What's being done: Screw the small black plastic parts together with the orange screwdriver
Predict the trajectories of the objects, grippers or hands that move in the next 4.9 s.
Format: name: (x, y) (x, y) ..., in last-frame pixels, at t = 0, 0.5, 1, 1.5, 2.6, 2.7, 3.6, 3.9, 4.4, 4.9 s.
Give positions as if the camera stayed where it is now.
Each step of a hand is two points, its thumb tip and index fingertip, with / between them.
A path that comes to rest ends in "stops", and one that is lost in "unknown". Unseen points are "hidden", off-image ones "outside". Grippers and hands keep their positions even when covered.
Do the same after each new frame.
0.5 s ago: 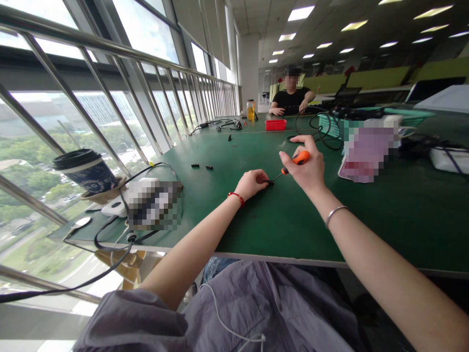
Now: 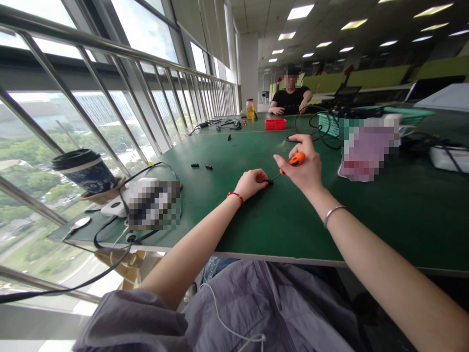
orange screwdriver: (292, 162) (291, 160) (297, 160) (297, 159) (295, 160) (293, 157) (293, 157) (296, 161) (289, 162) (280, 177)
right hand: (274, 157)/(287, 144) (277, 155)/(289, 143) (285, 149)/(290, 153) (288, 148)/(292, 153) (284, 154)/(285, 152) (284, 155)/(290, 139) (284, 154)/(287, 148) (285, 151)/(283, 162) (275, 163)/(278, 165) (273, 184)/(272, 179)

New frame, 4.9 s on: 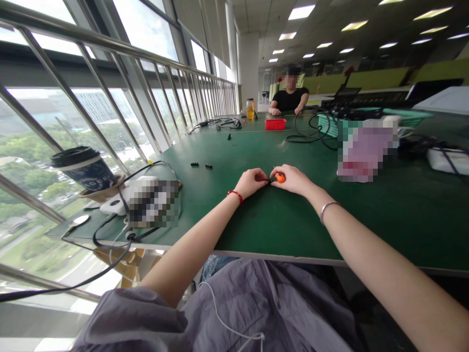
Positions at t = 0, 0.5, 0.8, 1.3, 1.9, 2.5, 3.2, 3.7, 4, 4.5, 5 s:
orange screwdriver: (280, 177) (279, 178) (279, 174) (281, 175) (287, 167) (287, 168) (287, 169) (286, 169) (285, 170) (301, 156) (303, 160)
small black plastic part: (270, 180) (270, 180) (267, 176) (268, 178) (270, 184) hidden hidden (211, 174) (215, 174) (279, 188) (280, 189)
left hand: (267, 183)/(266, 182) (268, 182)/(266, 182) (265, 178)/(264, 177) (267, 181)/(267, 181) (269, 187)/(270, 187) (217, 174)/(215, 172) (211, 174)/(208, 174) (212, 176)/(209, 174) (215, 176)/(213, 174) (278, 190)/(275, 190) (277, 190)/(275, 190)
right hand: (273, 184)/(272, 179) (273, 185)/(270, 181) (270, 181)/(269, 176) (273, 180)/(272, 178) (277, 171)/(276, 171) (278, 171)/(277, 172) (277, 173)/(276, 173) (277, 173)/(275, 174) (276, 174)/(274, 174) (292, 150)/(295, 158) (294, 154)/(302, 163)

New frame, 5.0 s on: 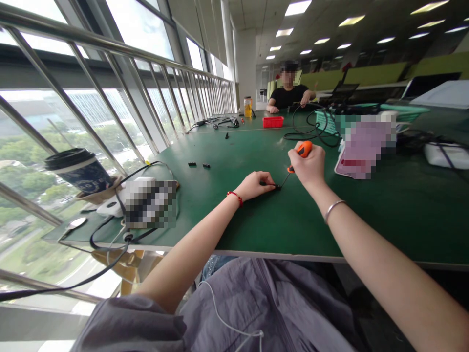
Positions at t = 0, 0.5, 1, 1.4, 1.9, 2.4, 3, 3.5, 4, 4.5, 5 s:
small black plastic part: (277, 187) (277, 187) (276, 186) (276, 186) (275, 185) (272, 183) stops
left hand: (275, 188)/(272, 189) (275, 189)/(273, 189) (273, 189)/(273, 188) (271, 190)/(272, 188) (271, 190)/(272, 188) (268, 187)/(268, 185) stops
right hand: (290, 152)/(298, 161) (289, 153)/(297, 161) (297, 148)/(306, 158) (294, 150)/(303, 159) (293, 148)/(304, 158) (294, 142)/(296, 155) (284, 147)/(293, 143) (286, 147)/(293, 145) (286, 147)/(292, 142) (283, 148)/(291, 142) (283, 150)/(288, 149)

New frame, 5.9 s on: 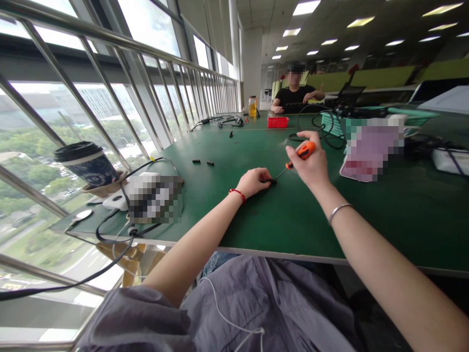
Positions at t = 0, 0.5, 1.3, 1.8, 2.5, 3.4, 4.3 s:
right hand: (286, 149)/(295, 140) (285, 151)/(296, 139) (289, 147)/(294, 153) (289, 148)/(295, 157) (288, 149)/(297, 143) unknown

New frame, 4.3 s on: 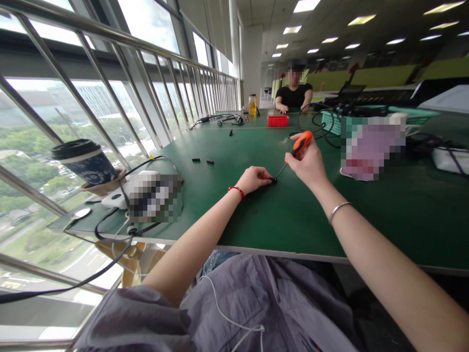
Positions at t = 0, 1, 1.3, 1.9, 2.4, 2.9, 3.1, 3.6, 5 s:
orange screwdriver: (297, 151) (294, 160) (294, 159) (290, 155) (291, 156) (291, 159) (290, 152) (294, 158) (294, 160)
right hand: (285, 153)/(291, 144) (278, 158)/(284, 166) (278, 159)/(282, 161) (278, 157)/(282, 149) (278, 159)/(282, 146) (278, 158)/(281, 147) (277, 159)/(286, 138) (278, 159)/(287, 133) (279, 157)/(280, 149)

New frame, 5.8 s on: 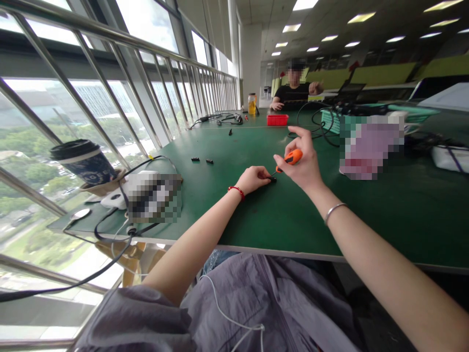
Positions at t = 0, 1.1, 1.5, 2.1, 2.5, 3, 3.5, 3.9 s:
orange screwdriver: (289, 160) (293, 159) (292, 157) (290, 157) (293, 155) (292, 158) (305, 154) (302, 156)
right hand: (275, 157)/(284, 135) (276, 154)/(282, 145) (275, 156)/(284, 137) (274, 156)/(281, 145) (274, 156)/(287, 133) (277, 157)/(278, 148) (295, 144)/(295, 154) (290, 150)/(292, 158)

